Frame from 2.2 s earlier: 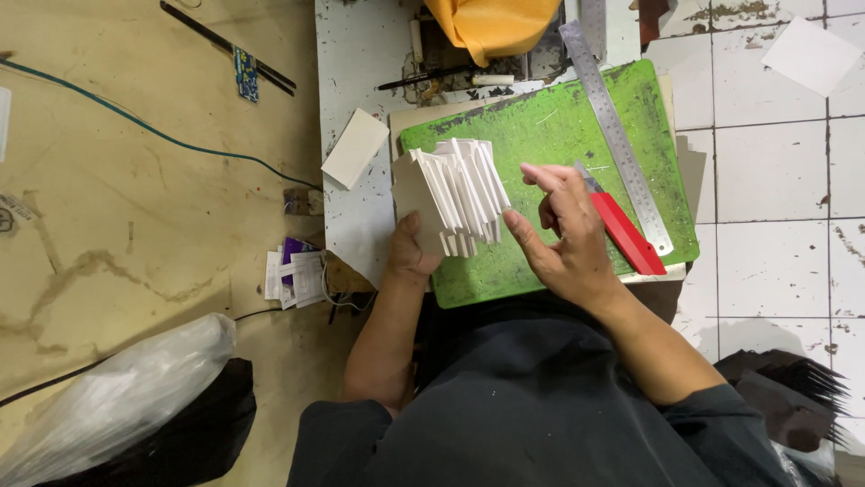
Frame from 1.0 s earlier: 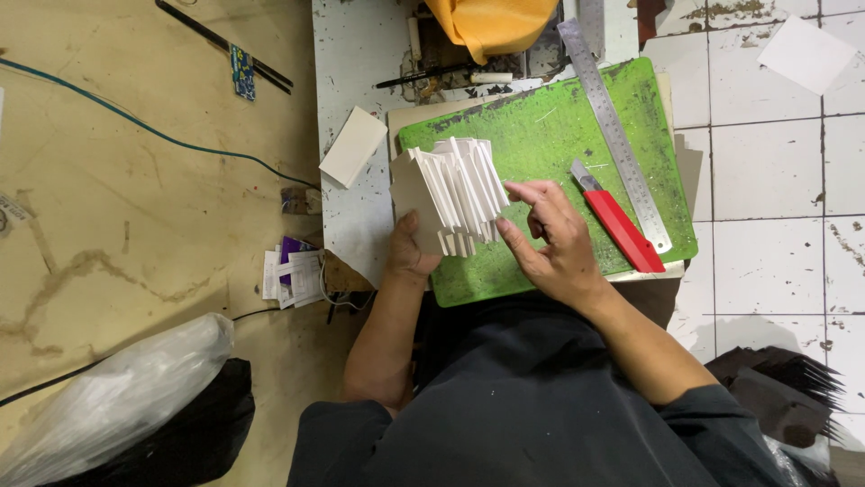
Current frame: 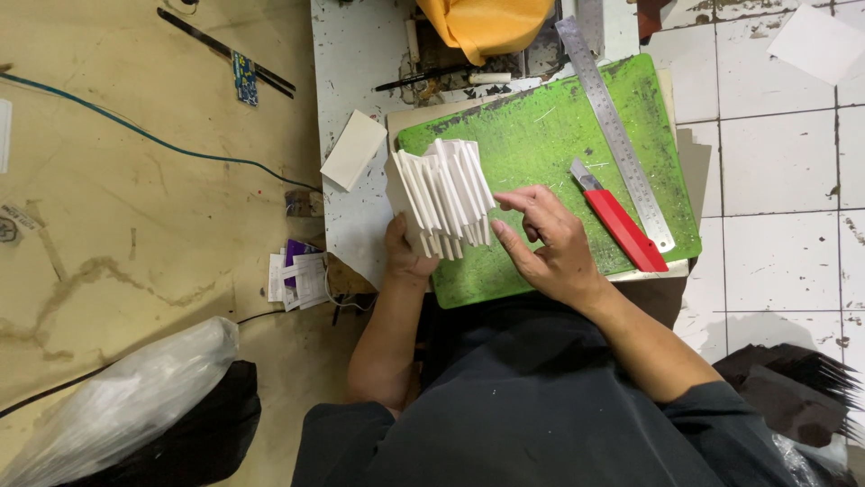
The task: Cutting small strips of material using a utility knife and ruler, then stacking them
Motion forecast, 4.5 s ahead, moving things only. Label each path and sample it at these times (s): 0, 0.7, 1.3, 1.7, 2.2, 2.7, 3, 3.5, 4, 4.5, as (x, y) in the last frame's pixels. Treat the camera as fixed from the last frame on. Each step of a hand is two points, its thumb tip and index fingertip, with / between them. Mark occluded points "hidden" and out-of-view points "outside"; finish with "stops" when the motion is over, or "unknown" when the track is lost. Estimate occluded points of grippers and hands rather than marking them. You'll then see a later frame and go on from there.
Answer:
left hand: (398, 200)/(426, 194) (393, 206)/(427, 195) (401, 214)/(432, 198) (401, 214)/(434, 195) (402, 214)/(432, 193) (399, 217)/(429, 189) (404, 216)/(431, 191) (401, 214)/(429, 193) (413, 218)/(433, 190) (416, 223)/(429, 195)
right hand: (497, 222)/(492, 195) (489, 228)/(487, 198) (486, 224)/(483, 200) (491, 224)/(488, 205) (489, 230)/(491, 202) (485, 237)/(492, 201) (481, 239)/(495, 198) (474, 249)/(492, 196) (469, 247)/(499, 178) (465, 243)/(496, 167)

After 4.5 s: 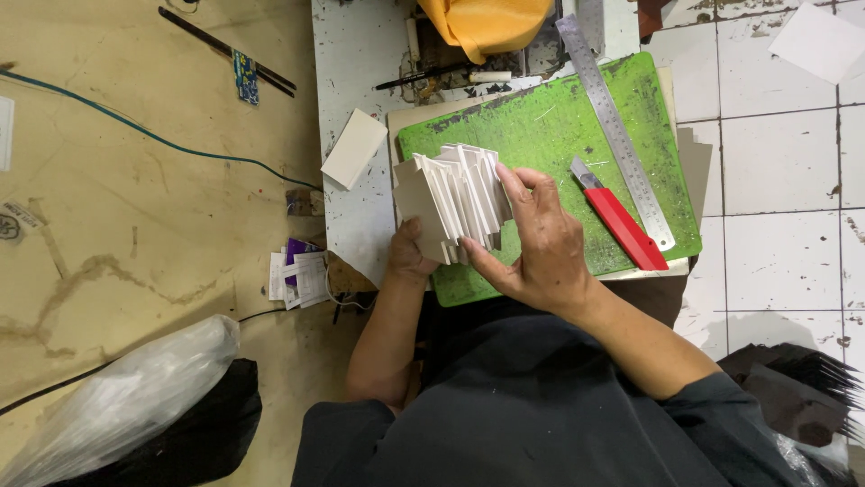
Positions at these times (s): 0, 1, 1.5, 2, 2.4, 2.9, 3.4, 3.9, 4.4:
left hand: (417, 221)/(430, 193) (424, 222)/(434, 187) (425, 220)/(436, 191) (428, 219)/(437, 194) (430, 218)/(438, 195) (430, 221)/(438, 196) (401, 211)/(423, 188) (407, 212)/(424, 188) (409, 209)/(423, 189)
right hand: (466, 240)/(497, 163) (463, 252)/(497, 166) (461, 245)/(496, 166) (465, 245)/(497, 168) (464, 243)/(497, 165) (465, 244)/(497, 167) (497, 254)/(517, 195) (495, 260)/(504, 215) (499, 260)/(506, 221)

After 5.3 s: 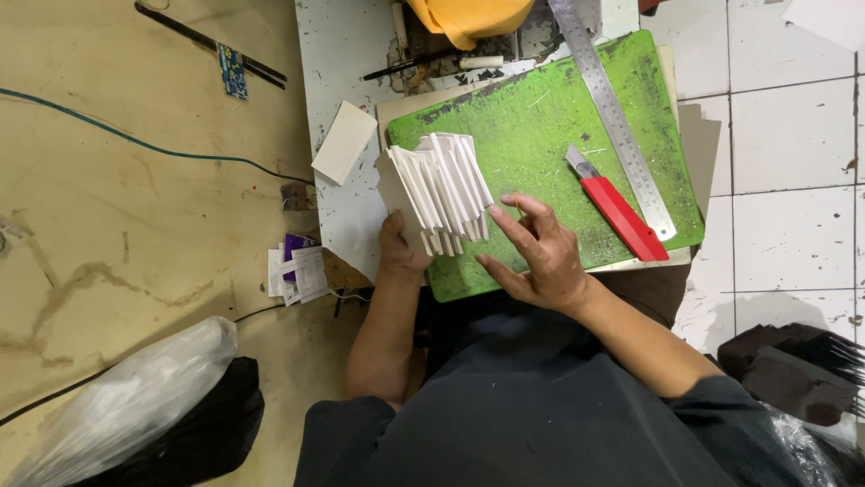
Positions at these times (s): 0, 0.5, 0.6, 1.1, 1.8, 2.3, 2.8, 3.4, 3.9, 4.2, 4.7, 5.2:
left hand: (394, 213)/(414, 187) (393, 213)/(414, 186) (394, 212)/(413, 186) (396, 214)/(414, 188) (400, 210)/(417, 184) (403, 212)/(419, 186) (402, 212)/(418, 184) (404, 211)/(420, 184) (406, 214)/(418, 185) (410, 214)/(419, 185) stops
right hand: (483, 253)/(490, 207) (479, 263)/(483, 219) (477, 259)/(481, 215) (480, 269)/(485, 222) (470, 266)/(468, 225) (467, 280)/(460, 250) (468, 280)/(459, 247) (457, 285)/(448, 256) (452, 285)/(446, 254) (456, 285)/(445, 246) (449, 287)/(438, 250) (449, 288)/(434, 252)

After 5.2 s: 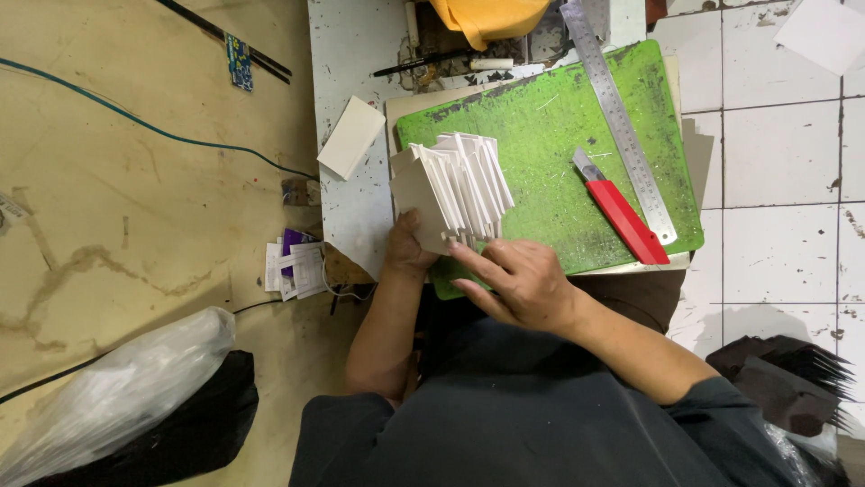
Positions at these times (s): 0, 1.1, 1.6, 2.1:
stack of white cards: (451, 191) (338, 2) (336, 6) (343, 11)
left hand: (419, 217)/(428, 189) outside/(319, 19) (338, 4)/outside (348, 23)/outside
right hand: (462, 281)/(449, 245) (512, 255)/(506, 219) (569, 283)/(540, 244) (561, 277)/(554, 247)

